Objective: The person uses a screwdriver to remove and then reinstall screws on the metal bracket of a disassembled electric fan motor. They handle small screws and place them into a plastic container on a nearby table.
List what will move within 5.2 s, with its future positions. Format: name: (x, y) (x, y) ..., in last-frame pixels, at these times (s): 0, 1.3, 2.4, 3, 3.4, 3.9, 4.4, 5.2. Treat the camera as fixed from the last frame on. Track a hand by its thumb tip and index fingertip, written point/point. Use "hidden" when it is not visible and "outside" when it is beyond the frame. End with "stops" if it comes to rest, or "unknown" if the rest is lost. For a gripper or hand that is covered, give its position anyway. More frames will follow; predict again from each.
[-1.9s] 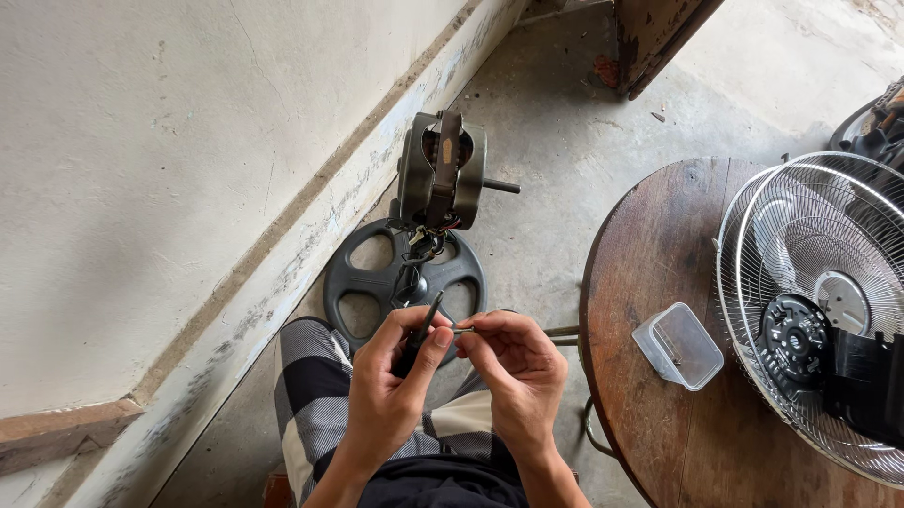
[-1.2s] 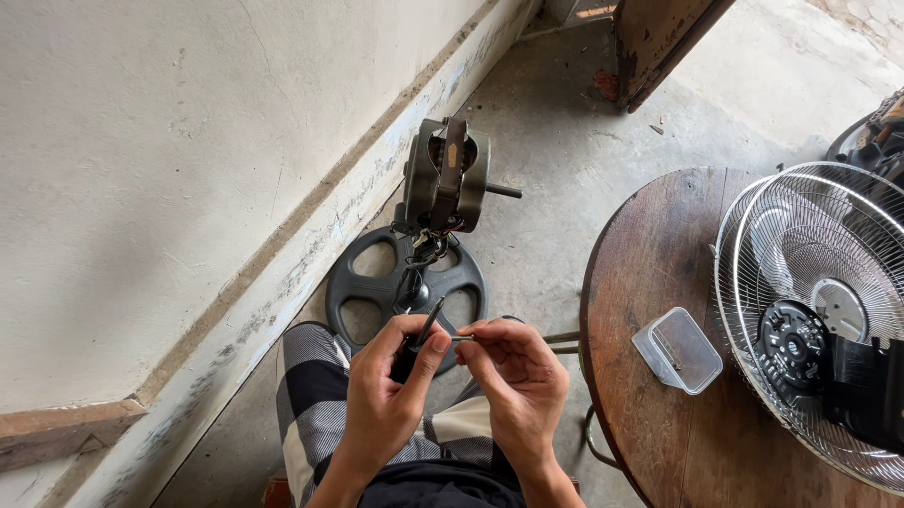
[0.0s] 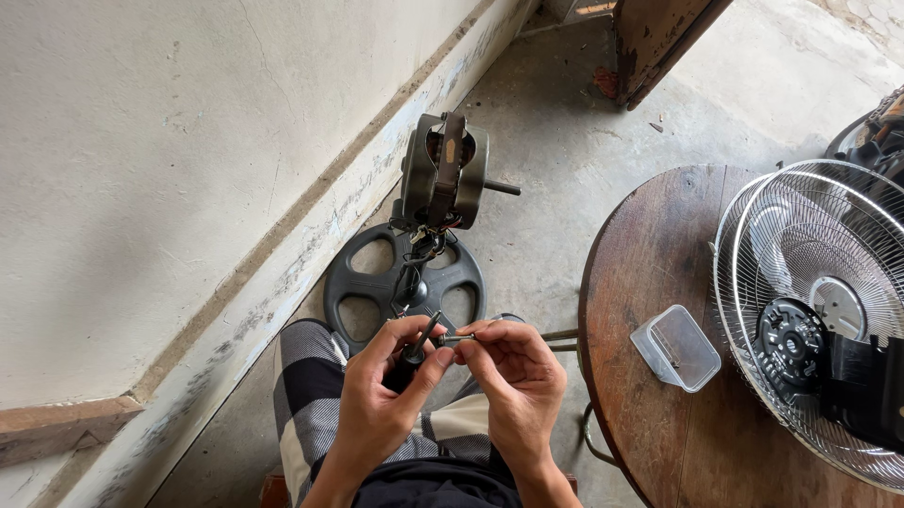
black-handled screwdriver: (414, 354) (405, 346) (369, 231) (388, 220) (399, 223) (408, 228) (381, 219) (394, 217)
long metal screw: (458, 337) (458, 340) (478, 234) (468, 200) (470, 197) (468, 192) (465, 194) hidden
left hand: (446, 357)/(437, 329) (439, 350)/(439, 336) (397, 230)/(401, 221) (415, 214)/(416, 205) (429, 215)/(429, 207) (436, 222)/(434, 213) (412, 210)/(409, 200) (424, 203)/(419, 195)
right hand: (470, 348)/(478, 332) (467, 353)/(476, 341) (492, 244)/(495, 230) (477, 209)/(485, 193) (477, 206)/(486, 193) (471, 202)/(475, 190) (466, 209)/(474, 194) (475, 200)/(483, 188)

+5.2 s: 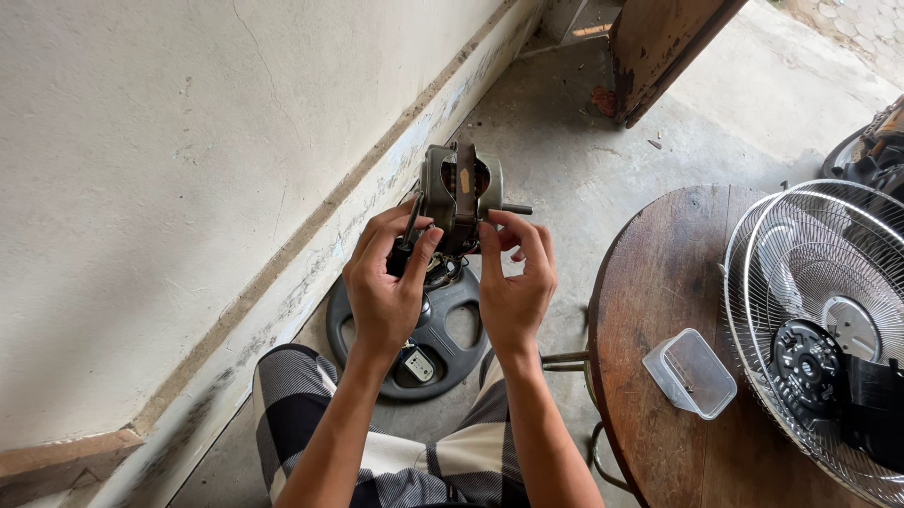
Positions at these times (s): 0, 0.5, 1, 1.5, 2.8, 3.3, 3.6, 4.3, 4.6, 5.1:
black-handled screwdriver: (404, 247) (409, 247) (402, 252) (400, 245) (422, 248) (417, 243) (415, 237) (412, 233) (409, 229) (406, 225)
left hand: (435, 233)/(429, 225) (438, 234)/(429, 219) (433, 237)/(425, 221) (432, 236)/(427, 219) (447, 236)/(449, 210) (446, 226)/(436, 217) (447, 225)/(439, 213) (439, 227)/(434, 217) (442, 221)/(418, 209) (437, 223)/(415, 209)
right hand: (484, 228)/(493, 216) (482, 231)/(484, 222) (472, 243)/(480, 226) (478, 227)/(482, 217) stops

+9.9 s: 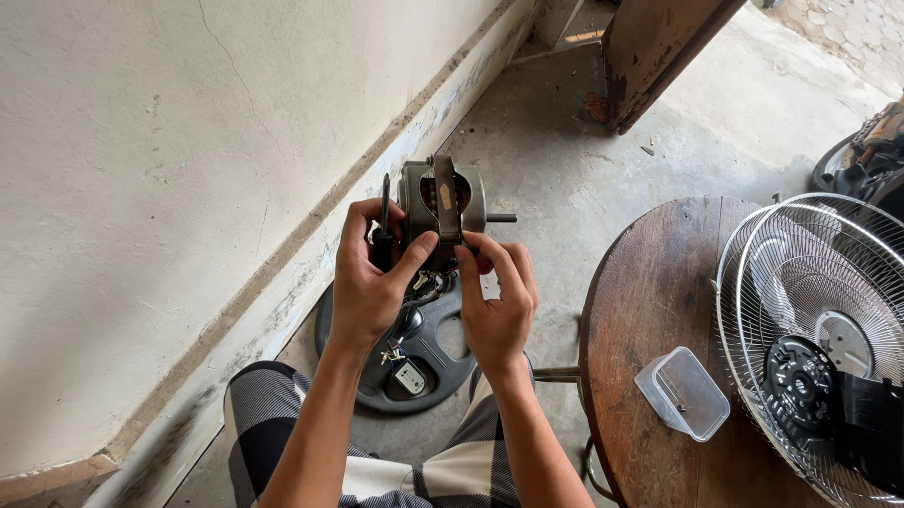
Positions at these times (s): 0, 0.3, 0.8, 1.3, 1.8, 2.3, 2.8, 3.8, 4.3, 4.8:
black-handled screwdriver: (383, 234) (381, 239) (382, 273) (427, 308) (455, 314) (505, 278) (514, 239) (514, 234) stops
left hand: (430, 238)/(403, 219) (414, 241)/(400, 225) (392, 271)/(404, 250) (441, 311)/(434, 285) (469, 324)/(460, 300) (421, 255)/(413, 245) (429, 228)/(420, 220) stops
right hand: (459, 251)/(468, 233) (458, 251)/(466, 235) (473, 273)/(471, 259) (453, 324)/(458, 303) (449, 342)/(458, 312) (507, 298)/(513, 275) (524, 252)/(528, 233) (525, 245)/(529, 224) stops

